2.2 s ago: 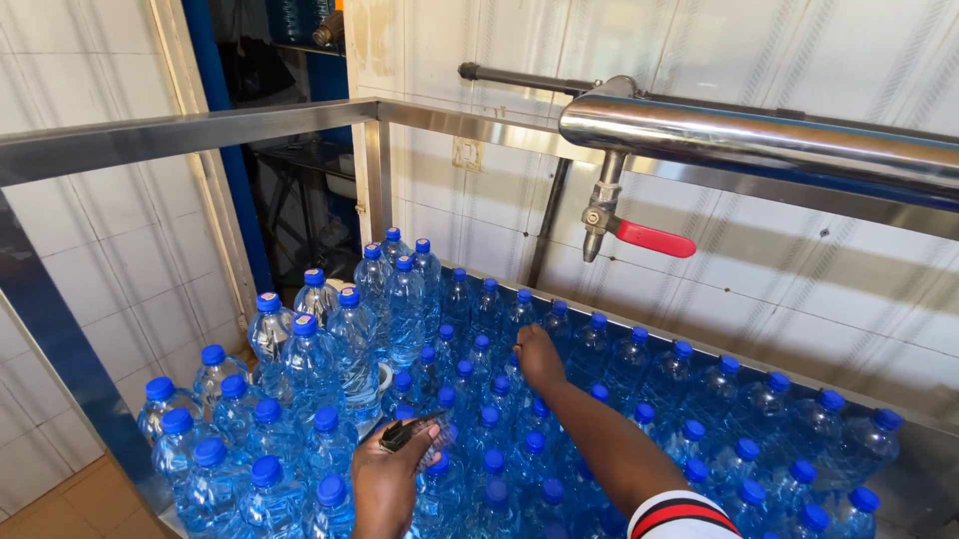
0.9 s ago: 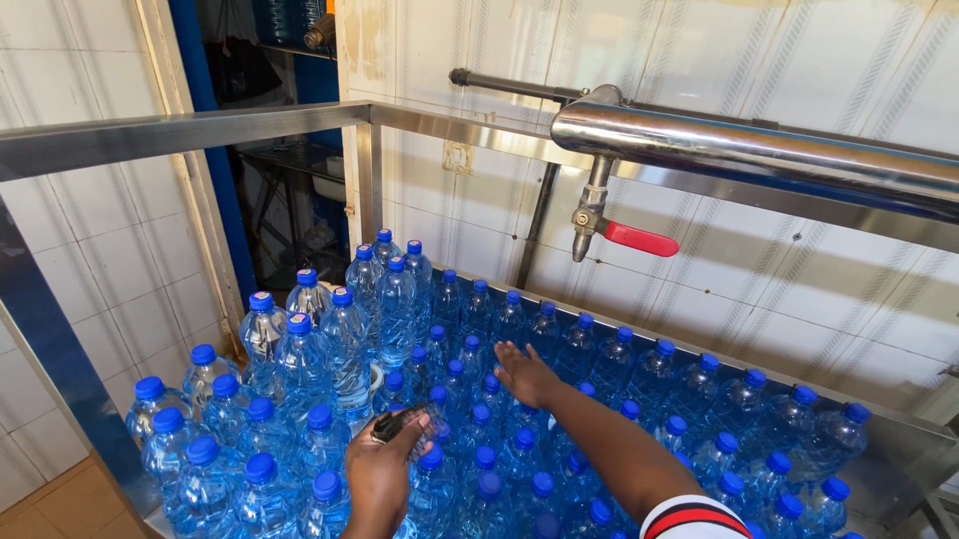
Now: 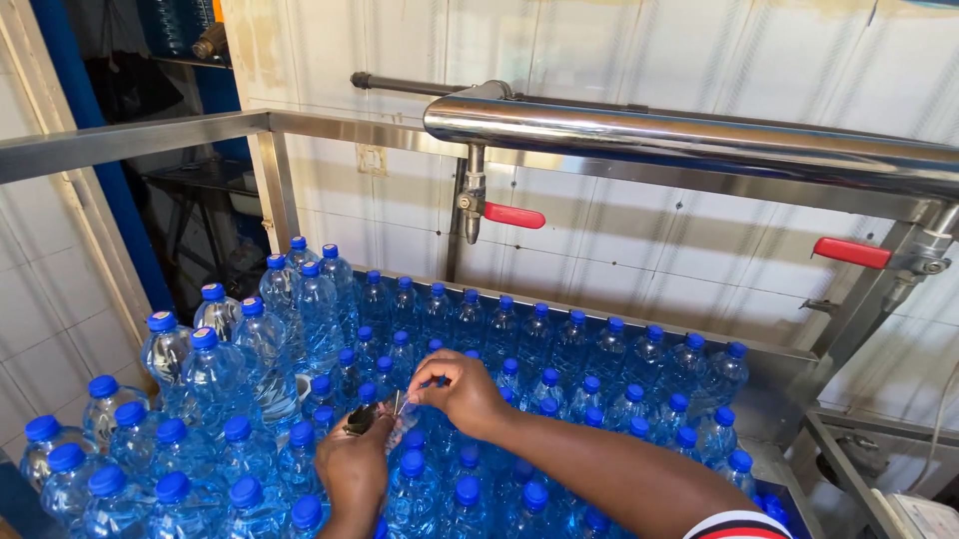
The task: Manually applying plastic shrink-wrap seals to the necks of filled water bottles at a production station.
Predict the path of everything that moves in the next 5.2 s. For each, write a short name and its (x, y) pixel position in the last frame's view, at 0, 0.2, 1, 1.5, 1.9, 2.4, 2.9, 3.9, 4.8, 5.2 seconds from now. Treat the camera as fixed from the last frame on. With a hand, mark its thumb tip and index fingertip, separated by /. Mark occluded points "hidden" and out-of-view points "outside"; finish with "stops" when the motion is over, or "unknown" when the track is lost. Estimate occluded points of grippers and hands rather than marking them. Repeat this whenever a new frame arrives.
stack of clear shrink-wrap seals: (370, 422) (377, 427) (331, 438) (341, 436) (339, 441) (367, 434) (369, 436) (360, 440) outside (421, 537)
clear shrink-wrap seal: (402, 406) (406, 432) (403, 432) (411, 430) hidden hidden hidden hidden hidden hidden
clear shrink-wrap seal: hidden hidden hidden hidden hidden (397, 416) (449, 412) hidden hidden hidden
left hand: (388, 414)/(389, 413) (390, 420)/(391, 412) (358, 422)/(352, 423) (366, 420)/(360, 419) (363, 424)/(358, 421) (394, 420)/(388, 415) (390, 424)/(387, 419) (384, 419)/(384, 417) (492, 537)/(490, 534) (442, 538)/(446, 530)
right hand: (406, 394)/(408, 394) (418, 427)/(404, 433) (408, 434)/(402, 430) (408, 440)/(403, 431) (425, 463)/(393, 443) (403, 417)/(401, 416) (447, 404)/(437, 405) (432, 432)/(422, 395) outside outside

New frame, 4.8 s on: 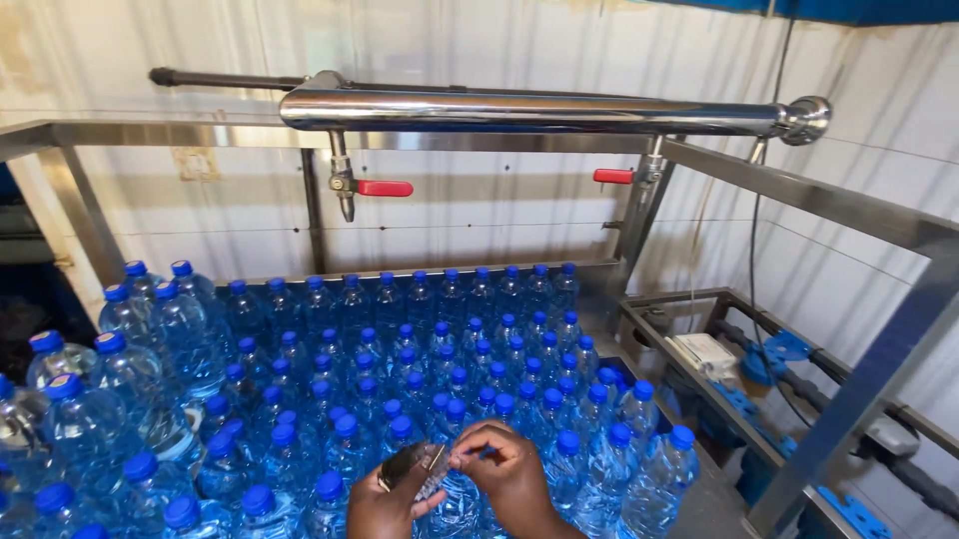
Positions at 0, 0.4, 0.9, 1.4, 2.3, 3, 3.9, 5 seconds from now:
stack of clear shrink-wrap seals: (408, 469) (370, 482) (305, 461) (310, 460) (314, 442) (298, 458) (307, 444) (314, 449)
clear shrink-wrap seal: (441, 460) (455, 463) (368, 359) (353, 353) hidden hidden hidden hidden
clear shrink-wrap seal: hidden hidden hidden hidden (345, 412) (358, 340) hidden hidden
left hand: (431, 451)/(428, 454) (390, 473)/(390, 469) (321, 433)/(327, 443) (322, 440)/(324, 449) (333, 421)/(325, 426) (303, 441)/(311, 450) (318, 425)/(309, 435) (335, 432)/(326, 437)
right hand: (452, 450)/(454, 456) (468, 464)/(449, 456) (368, 364)/(364, 364) (348, 354)/(344, 357) (341, 399)/(341, 403) (362, 337)/(355, 339) (330, 386)/(318, 394) (375, 404)/(363, 396)

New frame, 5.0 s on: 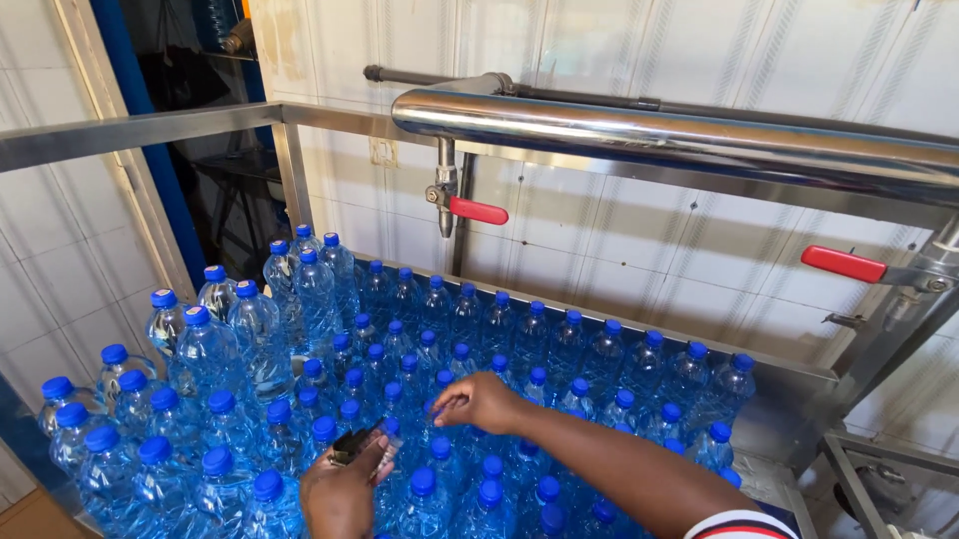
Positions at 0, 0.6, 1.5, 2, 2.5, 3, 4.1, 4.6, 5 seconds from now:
stack of clear shrink-wrap seals: (358, 446) (371, 451) (372, 447) (402, 447) (396, 450) (394, 454) (407, 452) stops
clear shrink-wrap seal: (433, 415) (441, 444) hidden hidden hidden hidden hidden hidden hidden
clear shrink-wrap seal: hidden hidden hidden (433, 427) (484, 415) hidden hidden hidden hidden
clear shrink-wrap seal: hidden hidden hidden hidden hidden hidden (475, 408) (489, 383) hidden
left hand: (381, 438)/(376, 438) (390, 442)/(384, 443) (396, 436)/(388, 434) (421, 436)/(420, 433) (414, 440)/(411, 438) (402, 446)/(405, 442) (434, 446)/(428, 439) (432, 451)/(431, 449) (427, 450)/(427, 449)
right hand: (435, 426)/(430, 412) (434, 452)/(438, 442) (428, 427)/(417, 400) (438, 425)/(436, 426) (488, 417)/(482, 412) (473, 462)/(462, 417) (480, 395)/(470, 397) (483, 382)/(487, 378) (490, 385)/(484, 364)

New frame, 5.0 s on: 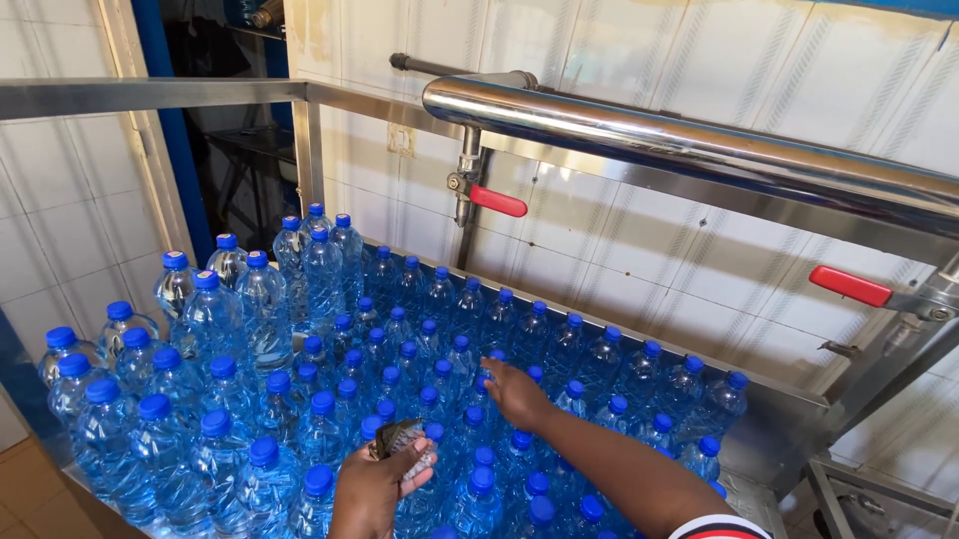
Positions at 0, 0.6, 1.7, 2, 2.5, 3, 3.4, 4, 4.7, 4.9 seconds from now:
stack of clear shrink-wrap seals: (403, 440) (431, 469) outside outside outside outside outside (448, 514) (443, 484) (444, 473)
clear shrink-wrap seal: hidden hidden hidden hidden hidden outside outside (485, 533) (481, 483) (480, 474)
left hand: (419, 435)/(418, 435) (465, 469)/(461, 467) outside outside outside outside outside (470, 529)/(470, 520) (471, 487)/(481, 479) (472, 477)/(476, 467)
right hand: (483, 380)/(479, 359) (452, 496)/(461, 464) outside outside outside outside outside (496, 511)/(492, 520) (478, 489)/(484, 489) (484, 468)/(484, 471)

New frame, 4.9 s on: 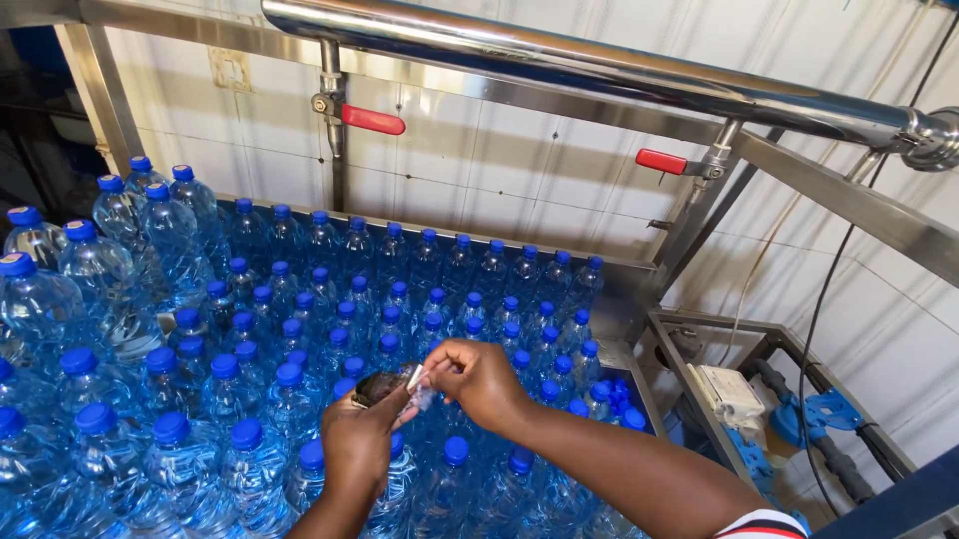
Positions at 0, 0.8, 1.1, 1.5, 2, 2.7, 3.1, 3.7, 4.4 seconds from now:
stack of clear shrink-wrap seals: (385, 389) (317, 377) (318, 385) (325, 390) (318, 388) (349, 362) (364, 378) (354, 378) (370, 376)
clear shrink-wrap seal: (418, 380) (398, 300) (396, 289) hidden hidden hidden hidden hidden hidden
clear shrink-wrap seal: hidden hidden hidden hidden hidden (378, 342) (393, 366) (407, 379) hidden
left hand: (411, 385)/(412, 377) (330, 365)/(320, 369) (330, 368)/(325, 378) (336, 372)/(328, 376) (331, 370)/(324, 375) (376, 355)/(368, 351) (386, 374)/(381, 374) (380, 368)/(373, 370) (398, 366)/(386, 363)
right hand: (420, 374)/(421, 376) (400, 305)/(393, 301) (396, 289)/(392, 296) (373, 304)/(371, 282) (347, 304)/(343, 276) (380, 333)/(380, 333) (411, 357)/(390, 365) (406, 380)/(397, 377) (411, 370)/(390, 348)

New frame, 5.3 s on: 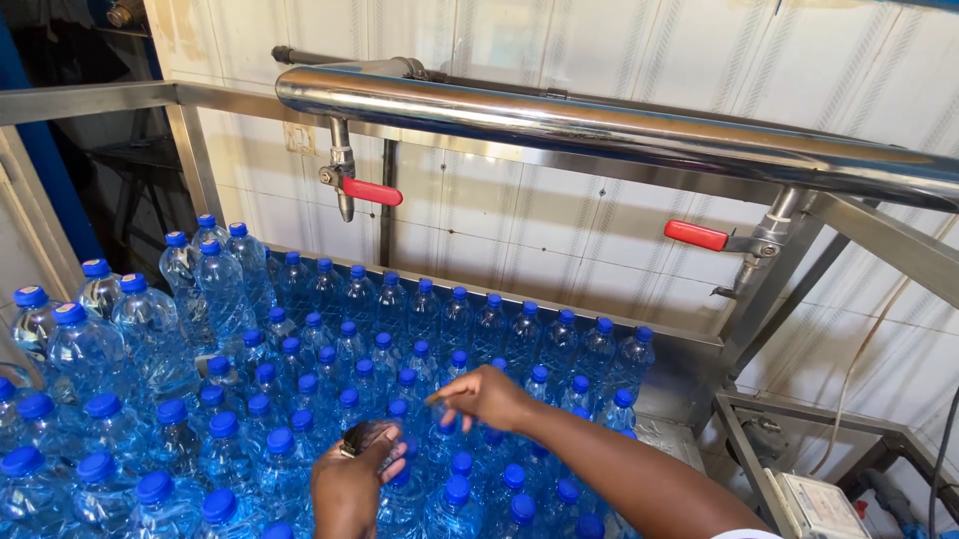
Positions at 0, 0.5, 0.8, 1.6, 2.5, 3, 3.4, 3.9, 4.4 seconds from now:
clear shrink-wrap seal: hidden hidden hidden (417, 422) (448, 386) hidden hidden hidden hidden
clear shrink-wrap seal: hidden hidden hidden hidden hidden hidden (404, 432) (419, 396) (457, 351)
right hand: (443, 400)/(427, 402) (440, 410)/(440, 409) (438, 462)/(430, 409) (422, 418)/(421, 419) (446, 377)/(446, 384) (423, 391)/(416, 366) (401, 427)/(401, 428) (433, 390)/(408, 392) (454, 344)/(454, 350)

